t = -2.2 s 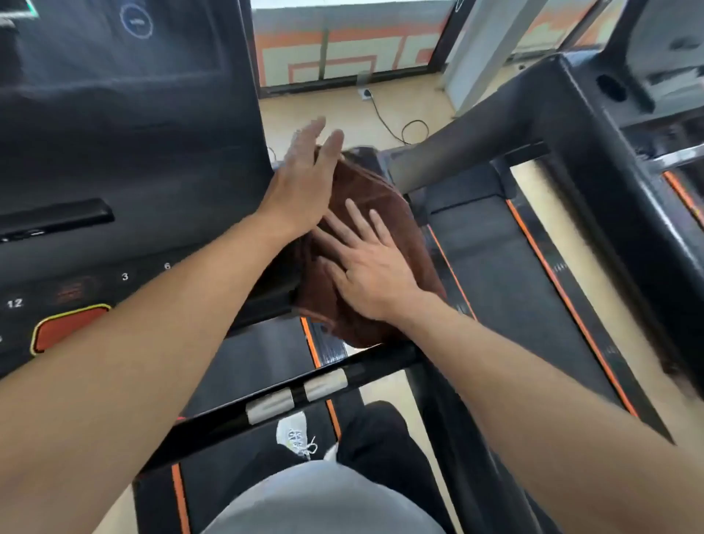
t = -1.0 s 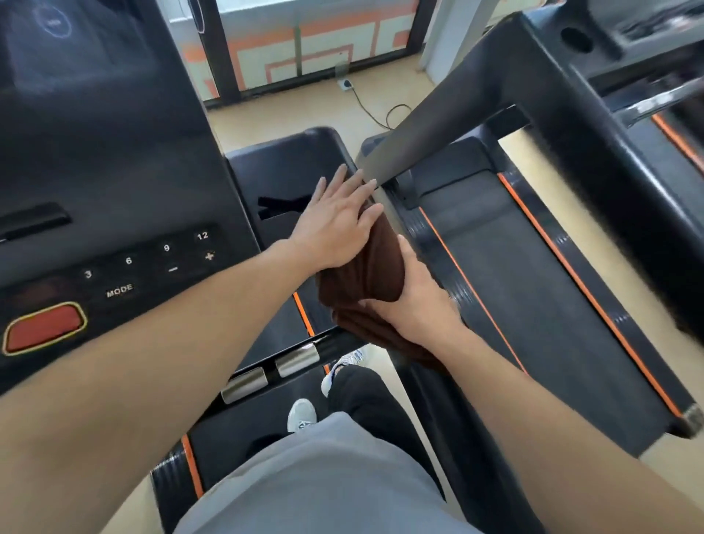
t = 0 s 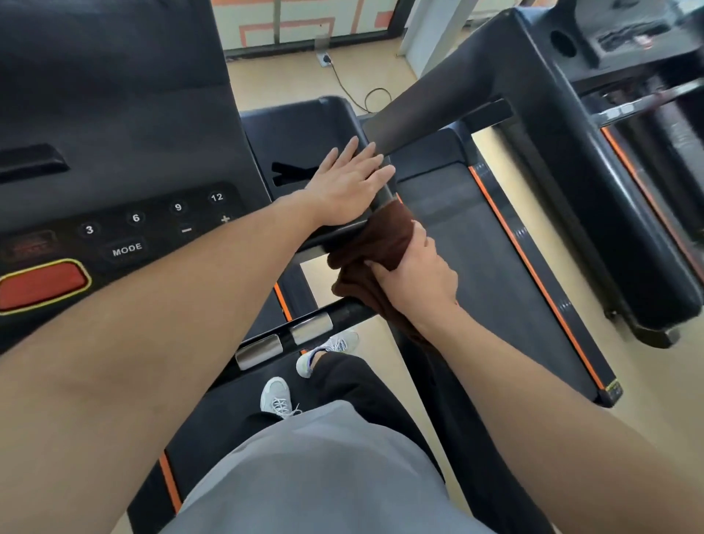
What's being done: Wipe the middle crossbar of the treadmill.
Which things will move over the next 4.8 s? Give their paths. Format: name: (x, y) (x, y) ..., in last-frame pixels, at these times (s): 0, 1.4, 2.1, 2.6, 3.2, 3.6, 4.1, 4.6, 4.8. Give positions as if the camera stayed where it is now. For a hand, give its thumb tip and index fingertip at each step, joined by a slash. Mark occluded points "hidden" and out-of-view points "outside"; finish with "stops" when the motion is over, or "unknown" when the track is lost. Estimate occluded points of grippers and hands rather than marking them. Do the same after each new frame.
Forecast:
brown cleaning cloth: (374, 259) (492, 493) (472, 432) (439, 354) (523, 529) outside (496, 486) (443, 370) (439, 367)
left hand: (381, 170)/(382, 155) (466, 438)/(427, 396) (461, 382)/(413, 355) (421, 311)/(385, 297) (532, 523)/(470, 468) outside/(493, 533) (478, 461)/(444, 426) (420, 333)/(413, 324) (406, 348)/(429, 347)
right hand: (367, 257)/(417, 221) outside/(520, 443) (473, 375)/(468, 338) (434, 302)/(435, 267) (531, 498)/(517, 445) outside/(552, 512) (497, 445)/(493, 398) (436, 334)/(438, 290) (441, 338)/(456, 285)

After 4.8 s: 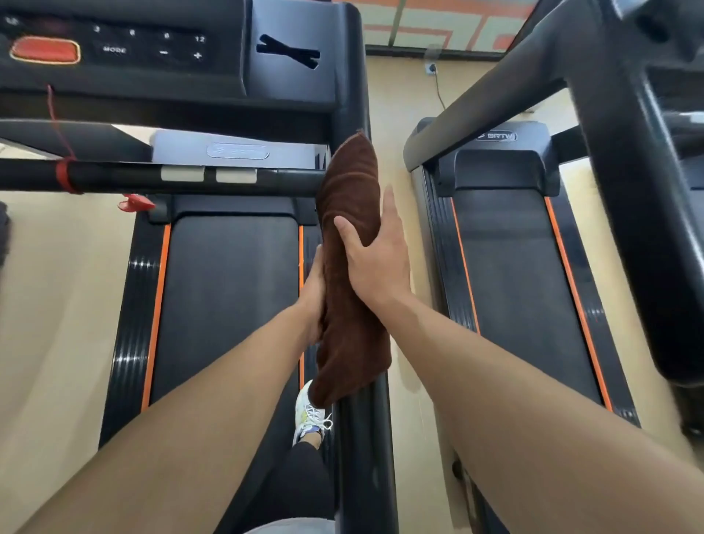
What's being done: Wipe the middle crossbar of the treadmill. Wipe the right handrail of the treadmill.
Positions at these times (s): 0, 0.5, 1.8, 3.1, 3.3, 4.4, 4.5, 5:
brown cleaning cloth: (350, 270) (379, 386) outside (622, 102) (624, 112) outside outside (690, 229)
left hand: (325, 240)/(361, 266) (370, 326)/(338, 300) outside/(679, 268) (605, 84)/(595, 87) (631, 84)/(612, 96) outside/(683, 313) outside/(680, 312) (691, 232)/(672, 206)
right hand: (342, 215)/(386, 183) (400, 375)/(413, 373) outside (637, 76)/(624, 56) (621, 90)/(614, 63) outside outside (703, 225)/(688, 197)

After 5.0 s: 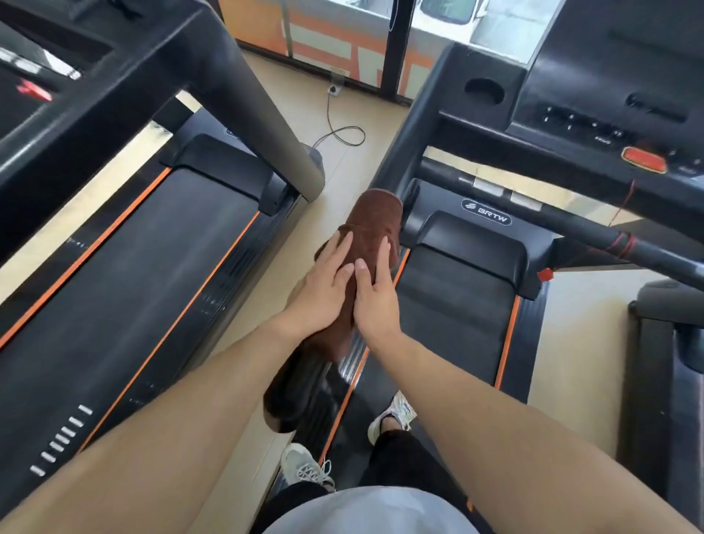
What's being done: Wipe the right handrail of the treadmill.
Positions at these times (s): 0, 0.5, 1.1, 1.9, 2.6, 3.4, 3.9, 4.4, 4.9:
brown cleaning cloth: (361, 264) (381, 237) (441, 170) (471, 91) (461, 82) (478, 84) (478, 96) (476, 98) (480, 101)
left hand: (348, 262)/(349, 231) (382, 180)/(357, 194) (424, 133)/(395, 128) (467, 60)/(438, 53) (422, 74)/(398, 82) (437, 66)/(400, 85) stops
right hand: (363, 260)/(385, 237) (401, 209)/(385, 229) (470, 131)/(471, 127) (507, 39)/(512, 17) (445, 54)/(442, 42) (466, 131)/(456, 108) (474, 103)/(486, 117) (482, 102)/(487, 107) (478, 109)/(476, 108)

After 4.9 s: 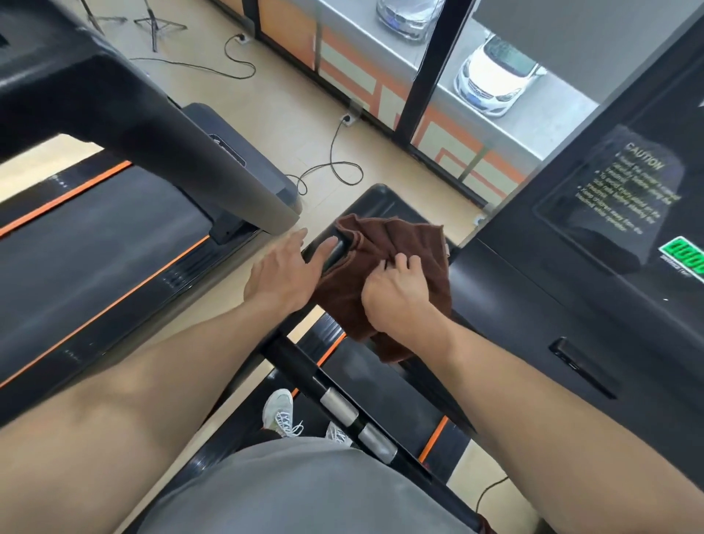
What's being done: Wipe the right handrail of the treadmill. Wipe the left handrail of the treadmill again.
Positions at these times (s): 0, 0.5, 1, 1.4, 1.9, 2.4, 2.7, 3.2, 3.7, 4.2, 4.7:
brown cleaning cloth: (383, 277) (381, 285) (375, 283) (353, 298) (323, 450) (320, 435) (305, 397) (330, 361) (358, 370) (343, 434) (310, 400)
left hand: (331, 235)/(304, 227) (330, 243)/(313, 234) (350, 293)/(334, 271) (311, 302)/(302, 314) (279, 432)/(283, 445) (269, 398)/(265, 415) (234, 326)/(239, 330) (285, 278)/(289, 277) (300, 279)/(316, 289) (283, 348)/(281, 340) (241, 395)/(257, 356)
right hand: (374, 290)/(380, 280) (376, 293)/(382, 300) (403, 295)/(410, 267) (373, 333)/(370, 298) (360, 468)/(372, 430) (364, 433)/(372, 413) (365, 402)/(361, 409) (392, 429)/(384, 408) (408, 418)/(416, 405) (409, 456)/(411, 472) (277, 431)/(311, 353)

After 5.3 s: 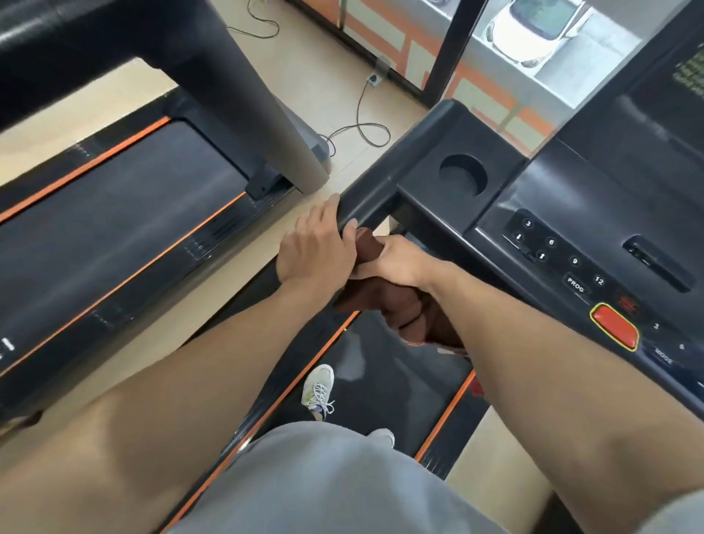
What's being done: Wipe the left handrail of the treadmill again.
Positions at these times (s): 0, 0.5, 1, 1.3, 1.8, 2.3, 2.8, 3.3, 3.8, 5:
brown cleaning cloth: (394, 297) (400, 301) (389, 287) (452, 343) (471, 354) (375, 275) (415, 302) (498, 383) (463, 348) (377, 282)
left hand: (351, 222)/(331, 196) (346, 222)/(329, 192) (363, 238)/(369, 214) (431, 316)/(441, 303) (453, 336)/(455, 311) (352, 225)/(348, 193) (407, 294)/(420, 277) (492, 407)/(507, 359) (436, 368)/(462, 313) (350, 255)/(312, 215)
right hand: (348, 276)/(358, 263) (376, 290)/(390, 275) (374, 278)/(389, 263) (445, 343)/(453, 325) (472, 358)/(481, 341) (356, 261)/(371, 250) (413, 312)/(419, 299) (507, 388)/(511, 361) (461, 346)/(471, 325) (363, 275)/(378, 258)

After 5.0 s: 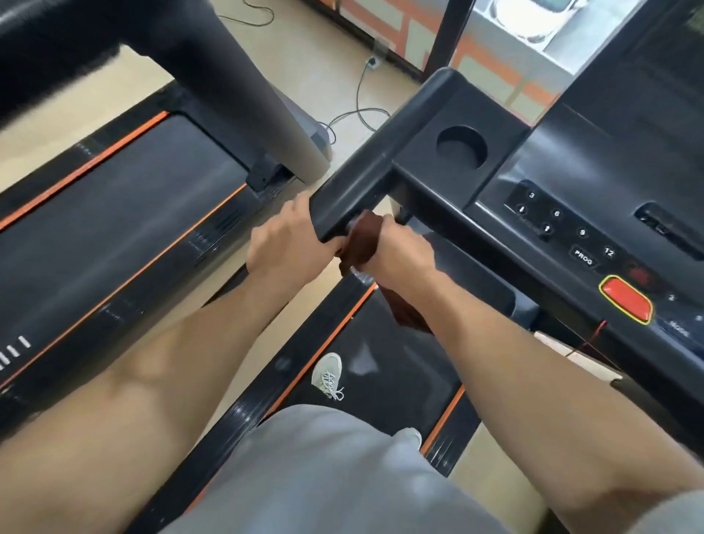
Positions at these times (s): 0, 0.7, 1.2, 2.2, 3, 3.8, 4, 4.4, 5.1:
brown cleaning cloth: (376, 264) (469, 329) (498, 331) (668, 497) (651, 472) (652, 474) (660, 482) (645, 461) (648, 467)
left hand: (346, 236)/(306, 197) (476, 281)/(416, 276) (487, 294)/(464, 296) (655, 445)/(645, 406) (574, 375)/(568, 379) (540, 420)/(552, 377) (518, 406)/(525, 367) (561, 355)/(507, 347) (548, 348)/(515, 357)
right hand: (361, 257)/(377, 240) (468, 364)/(497, 312) (523, 366)/(540, 357) outside (585, 435)/(601, 417) (595, 446)/(606, 424) (596, 445)/(608, 430) (560, 415)/(576, 395) (542, 409)/(568, 393)

